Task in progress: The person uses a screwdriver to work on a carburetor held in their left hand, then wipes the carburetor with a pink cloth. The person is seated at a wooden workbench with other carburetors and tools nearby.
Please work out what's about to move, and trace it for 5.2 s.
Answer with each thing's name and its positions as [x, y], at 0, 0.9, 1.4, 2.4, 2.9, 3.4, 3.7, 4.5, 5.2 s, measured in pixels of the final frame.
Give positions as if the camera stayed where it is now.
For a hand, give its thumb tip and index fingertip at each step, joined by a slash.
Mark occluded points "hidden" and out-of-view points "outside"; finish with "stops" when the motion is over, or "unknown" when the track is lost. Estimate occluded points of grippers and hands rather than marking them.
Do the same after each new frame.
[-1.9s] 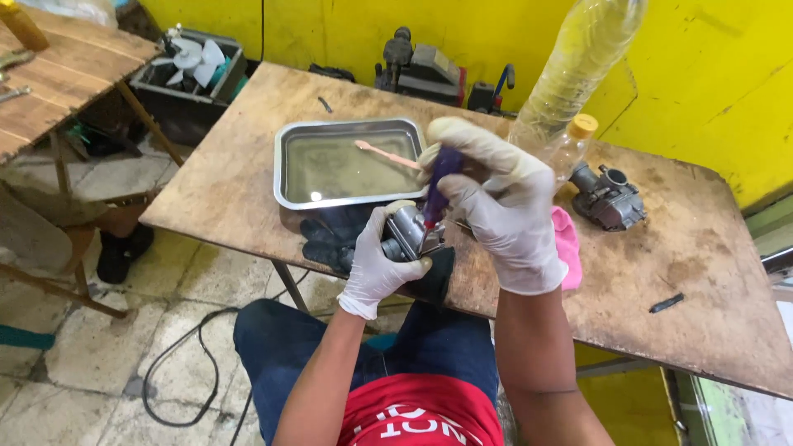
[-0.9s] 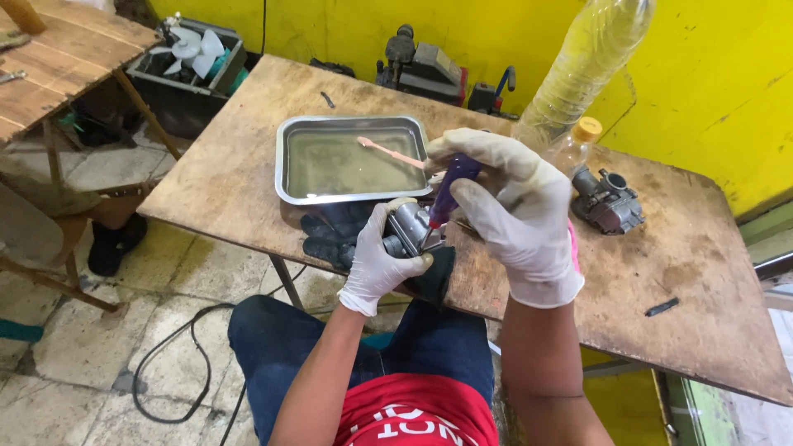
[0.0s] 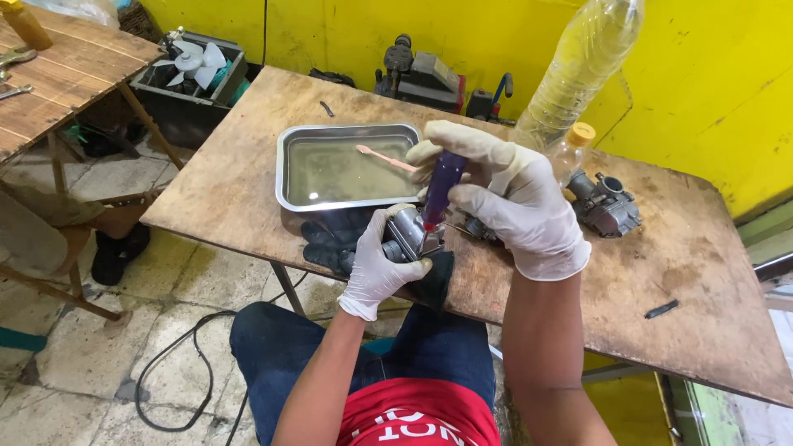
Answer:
silver carburetor: [408, 237] [409, 237] [410, 236] [421, 253] [432, 256] [436, 263] stops
purple and red screwdriver: [435, 209] [439, 208] [445, 211] [502, 278] [500, 300] [496, 304] [495, 306] [495, 311] [494, 322]
left hand: [427, 262]/[414, 216] [428, 260]/[414, 216] [427, 260]/[413, 214] [415, 286]/[427, 235] [424, 287]/[437, 238] [422, 293]/[439, 249] [424, 294]/[438, 251] [427, 296]/[445, 249] [428, 299]/[450, 250]
right hand: [454, 196]/[433, 131] [466, 187]/[435, 155] [453, 187]/[464, 141] [548, 295]/[565, 266] [521, 322]/[535, 296] [520, 316]/[522, 294] [519, 330]/[518, 305] [520, 326]/[517, 327] [520, 338]/[513, 327]

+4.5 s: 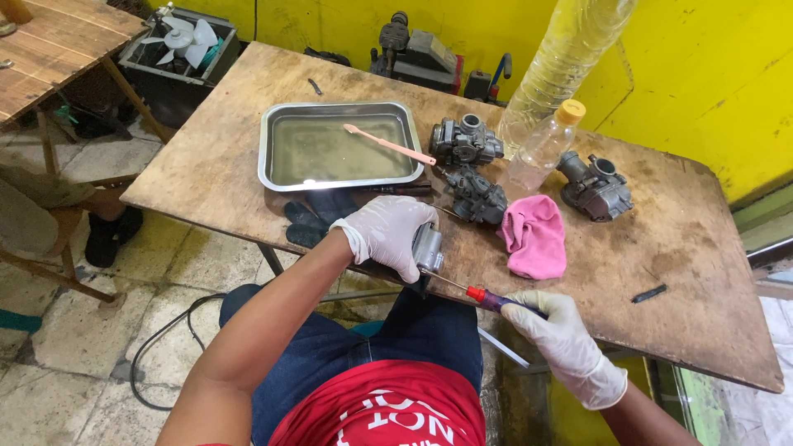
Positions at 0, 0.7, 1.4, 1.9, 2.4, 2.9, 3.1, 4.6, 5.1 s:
right hand: [504, 310]/[501, 311] [503, 321]/[495, 310] [492, 318]/[495, 295] [486, 326]/[494, 297] [492, 315]/[488, 316] [488, 316]/[492, 295] stops

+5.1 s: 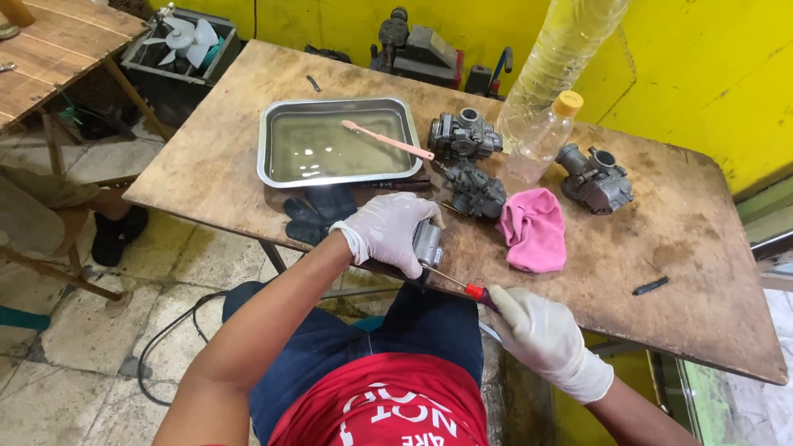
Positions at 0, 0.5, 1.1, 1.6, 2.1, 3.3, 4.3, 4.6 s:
left hand: [413, 275]/[434, 227] [413, 274]/[435, 228] [404, 280]/[451, 209] [405, 280]/[450, 216] [407, 277]/[450, 220] [417, 271]/[439, 223] [423, 273]/[432, 226] [422, 272]/[431, 225]
right hand: [492, 308]/[493, 287] [486, 309]/[481, 316] [485, 320]/[487, 295] [487, 320]/[490, 290] [494, 304]/[487, 293] [484, 317]/[484, 287] [489, 302]/[481, 284] [496, 305]/[495, 282]

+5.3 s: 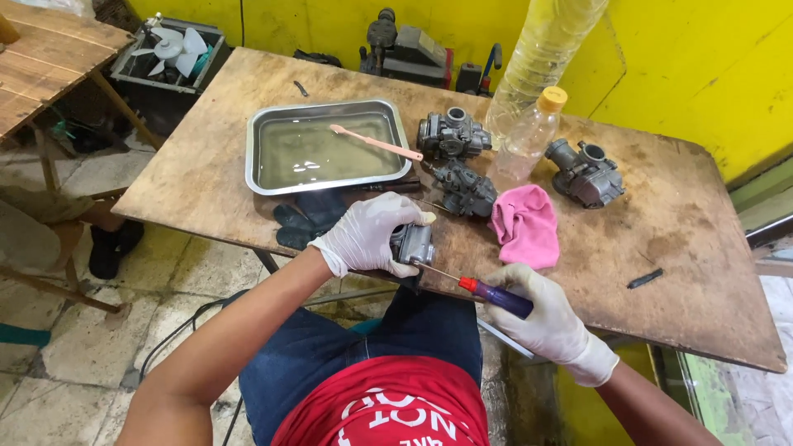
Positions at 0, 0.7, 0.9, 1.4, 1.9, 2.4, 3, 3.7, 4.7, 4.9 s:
right hand: [486, 305]/[486, 277] [486, 291]/[488, 292] [483, 297]/[485, 271] [485, 303]/[482, 278] [485, 302]/[485, 278] [488, 289]/[484, 293] [494, 304]/[488, 278] [497, 300]/[492, 277] [489, 300]/[492, 271] [488, 295]/[489, 266]

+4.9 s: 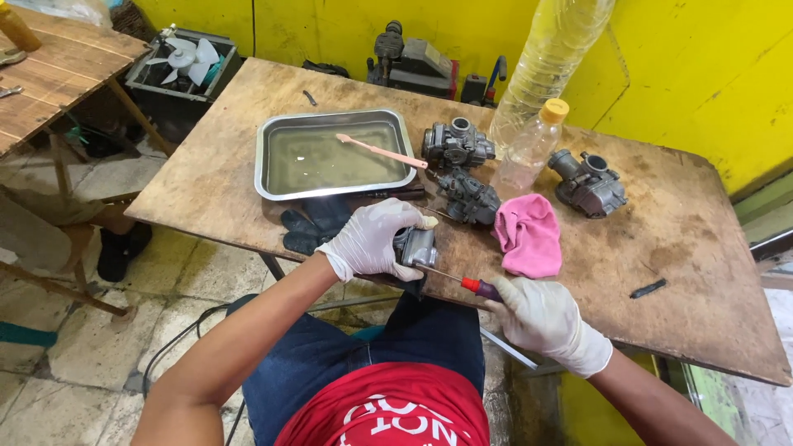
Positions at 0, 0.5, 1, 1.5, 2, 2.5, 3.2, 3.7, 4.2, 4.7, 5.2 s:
right hand: [489, 304]/[491, 274] [492, 302]/[493, 281] [488, 301]/[483, 286] [481, 300]/[484, 275] [483, 301]/[481, 274] [491, 298]/[483, 301] [487, 300]/[486, 272] [489, 304]/[488, 273] [485, 300]/[484, 281] [494, 301]/[491, 279] [490, 296]/[483, 293]

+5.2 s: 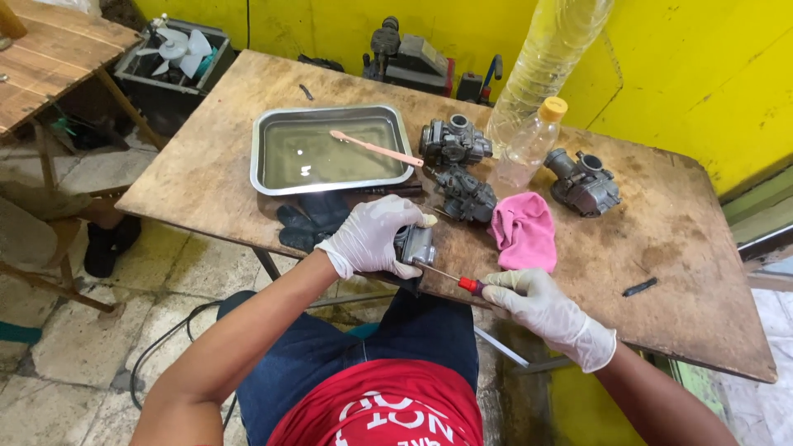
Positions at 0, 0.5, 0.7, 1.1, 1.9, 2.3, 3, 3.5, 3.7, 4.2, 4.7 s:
silver carburetor: [414, 244] [412, 243] [412, 244] [412, 243] [413, 244] [413, 244] [413, 245] [391, 238] [375, 235] stops
purple and red screwdriver: [471, 286] [470, 283] [469, 285] [471, 285] [471, 283] [471, 286] [470, 285] [497, 268] [485, 266] [461, 266] [459, 267]
left hand: [415, 275]/[419, 228] [415, 275]/[419, 227] [416, 275]/[420, 227] [416, 274]/[420, 227] [417, 274]/[421, 227] [415, 271]/[427, 221] [413, 270]/[427, 223] [403, 269]/[409, 212] [387, 267]/[391, 206] [378, 272]/[385, 213] [379, 273]/[386, 216]
right hand: [486, 293]/[479, 290] [483, 302]/[482, 274] [481, 297]/[476, 294] [484, 299]/[483, 281] [482, 297]/[480, 278] [480, 303]/[487, 272] [480, 299]/[484, 276] [507, 289]/[510, 262] [490, 283]/[493, 262] [474, 282]/[473, 261] [475, 283]/[470, 263]

